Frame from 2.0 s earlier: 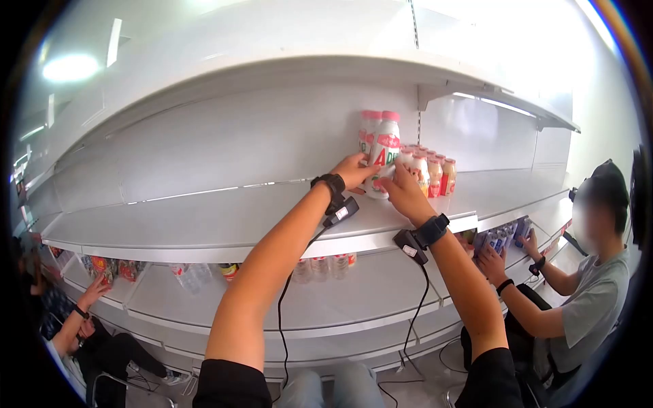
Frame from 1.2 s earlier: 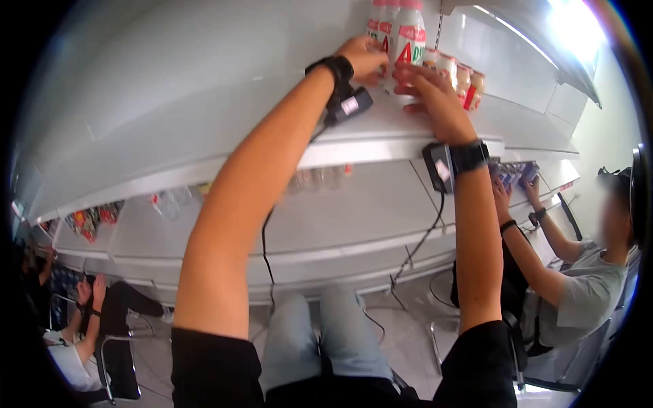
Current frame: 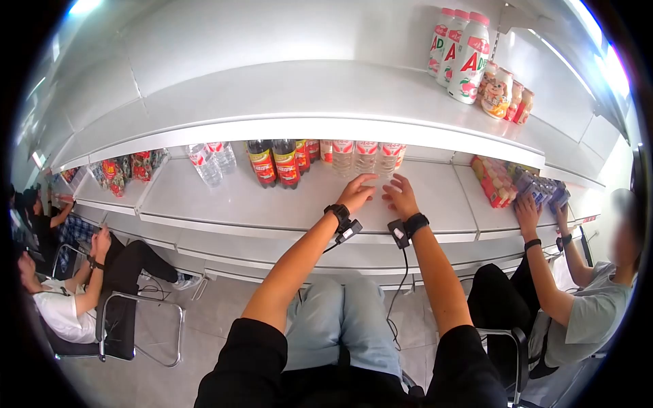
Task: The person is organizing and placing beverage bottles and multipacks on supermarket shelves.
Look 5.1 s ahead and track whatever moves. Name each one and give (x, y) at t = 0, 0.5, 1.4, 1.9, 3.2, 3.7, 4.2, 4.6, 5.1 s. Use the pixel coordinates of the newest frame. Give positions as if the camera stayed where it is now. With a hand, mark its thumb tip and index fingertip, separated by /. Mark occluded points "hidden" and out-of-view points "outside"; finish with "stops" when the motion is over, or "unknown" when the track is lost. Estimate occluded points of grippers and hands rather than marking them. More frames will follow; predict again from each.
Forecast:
clear water bottle with red label: (389, 157) (389, 157) (386, 164) (385, 172) (424, 7) (418, 14) (417, 30) stops
left hand: (374, 187)/(375, 176) (375, 186)/(376, 173) (375, 184)/(367, 168) (382, 197)/(377, 173) outside/(409, 24) (411, 22)/(398, 15) (410, 46)/(398, 27) (407, 47)/(398, 25) (406, 57)/(395, 43)
right hand: (385, 188)/(395, 176) (381, 175)/(392, 163) (376, 189)/(387, 175) (378, 203)/(386, 185) (440, 11)/(421, 35) (417, 21)/(422, 23) (409, 46)/(426, 36) (414, 46)/(427, 31) (427, 28)/(421, 28)

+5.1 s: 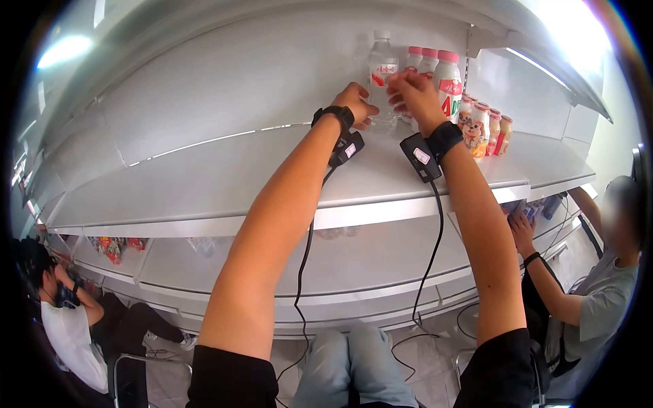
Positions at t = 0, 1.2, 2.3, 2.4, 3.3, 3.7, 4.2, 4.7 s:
clear water bottle with red label: (351, 215) (351, 215) (351, 215) (351, 215) (354, 216) (358, 230) (411, 300) (404, 88)
left hand: (377, 113)/(364, 98) (373, 100)/(373, 91) (344, 248)/(341, 235) (345, 249)/(341, 234) (348, 248)/(338, 230) (357, 260)/(345, 239) (375, 351)/(366, 306) (414, 132)/(387, 116)
right hand: (394, 81)/(388, 80) (384, 97)/(382, 99) (367, 242)/(370, 233) (363, 239)/(368, 227) (342, 237)/(360, 219) (353, 265)/(364, 245) (385, 346)/(404, 303) (420, 141)/(431, 109)

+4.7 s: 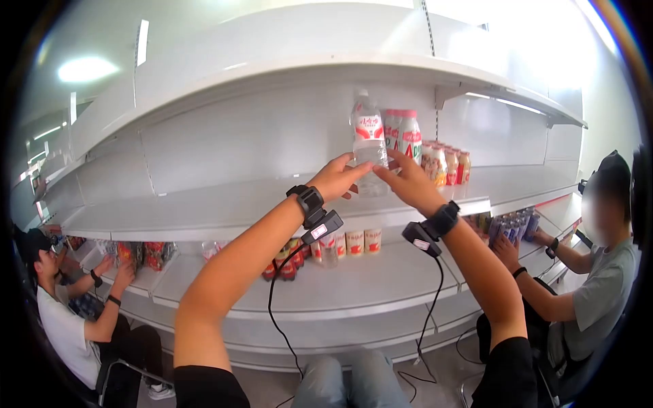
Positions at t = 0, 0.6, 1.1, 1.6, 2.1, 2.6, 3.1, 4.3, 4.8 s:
left hand: (371, 164)/(360, 160) (377, 160)/(368, 151) (372, 160)/(362, 154) (369, 164)/(367, 153) (372, 161)/(366, 150) (372, 161)/(367, 149) (372, 161)/(369, 150) (282, 295)/(289, 287) (319, 275)/(311, 260)
right hand: (377, 170)/(388, 152) (375, 159)/(378, 156) (383, 149)/(381, 139) (374, 158)/(376, 153) (374, 163)/(380, 155) (375, 164)/(380, 158) (375, 164)/(382, 157) (317, 276)/(309, 272) (336, 273)/(341, 262)

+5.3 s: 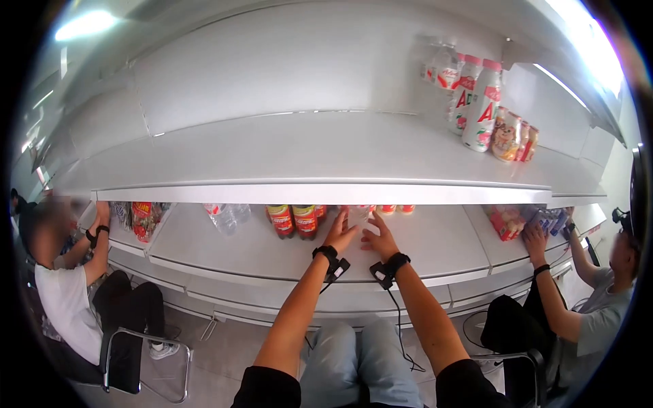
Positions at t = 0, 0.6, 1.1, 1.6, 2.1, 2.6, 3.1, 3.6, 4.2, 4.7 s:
clear water bottle with red label: (358, 217) (406, 298) (473, 89) (453, 89) (456, 92) stops
clear water bottle with red label: (220, 218) (220, 218) (220, 218) (220, 218) (220, 218) (220, 218) (220, 218) (220, 218) (217, 211) (237, 236)
left hand: (357, 226)/(346, 207) (386, 316)/(377, 279) (478, 120)/(449, 115) (449, 121)/(432, 99) (448, 118)/(436, 108) (449, 112)/(440, 104) (311, 253)/(323, 250) (215, 241)/(203, 230) (225, 230)/(214, 214) (246, 266)/(239, 241)
right hand: (364, 232)/(374, 213) (404, 315)/(414, 277) (489, 128)/(482, 121) (470, 126)/(470, 110) (470, 133)/(468, 121) (470, 129)/(470, 118) (395, 243)/(377, 235) (258, 251)/(254, 242) (235, 244)/(236, 219) (252, 266)/(258, 247)

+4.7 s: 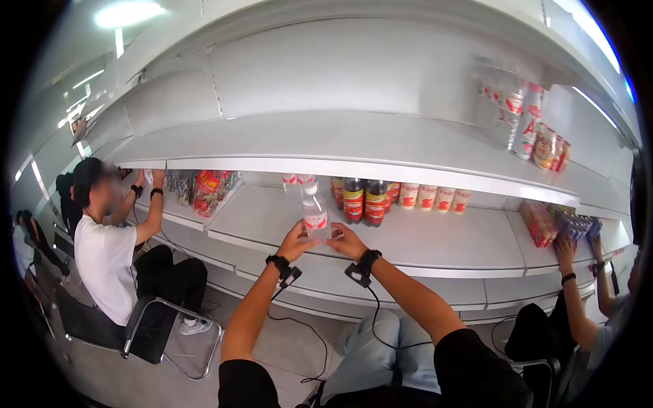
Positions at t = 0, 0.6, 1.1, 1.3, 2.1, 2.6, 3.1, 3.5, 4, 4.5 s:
clear water bottle with red label: (315, 214) (483, 189) (472, 69) (470, 70) (466, 89) (468, 89) (470, 91) (469, 93) (463, 91) (471, 93)
left hand: (319, 243)/(312, 221) (472, 248)/(461, 203) (480, 72)/(466, 82) (475, 79)/(459, 81) (464, 115)/(451, 100) (459, 116)/(450, 103) (463, 119)/(451, 109) (462, 119)/(451, 114) (460, 121)/(449, 117) (463, 125)/(461, 120)
right hand: (324, 243)/(329, 228) (482, 254)/(484, 207) (488, 78)/(486, 79) (474, 86)/(481, 84) (469, 97)/(472, 90) (464, 104)/(459, 107) (462, 111)/(458, 115) (463, 111)/(459, 116) (464, 119)/(465, 113) (460, 112)/(468, 118)

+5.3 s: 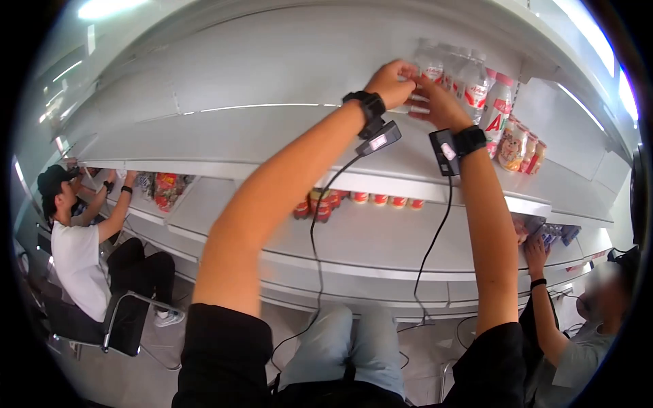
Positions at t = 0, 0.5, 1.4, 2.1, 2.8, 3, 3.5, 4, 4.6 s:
clear water bottle with red label: hidden (243, 189) (257, 194) (264, 198) (369, 262) (423, 192) (434, 64) (434, 72) (428, 80)
left hand: (417, 83)/(414, 69) (250, 223)/(259, 219) (256, 200)/(251, 189) (264, 214)/(254, 199) (326, 290)/(322, 253) (385, 260)/(378, 201) (431, 81)/(426, 92) (428, 93)/(421, 79) (424, 107)/(409, 93)
right hand: (419, 77)/(407, 82) (284, 216)/(276, 210) (260, 205)/(270, 191) (265, 215)/(270, 205) (341, 294)/(351, 268) (402, 260)/(414, 228) (445, 78)/(450, 76) (432, 97)/(447, 85) (426, 101)/(438, 89)

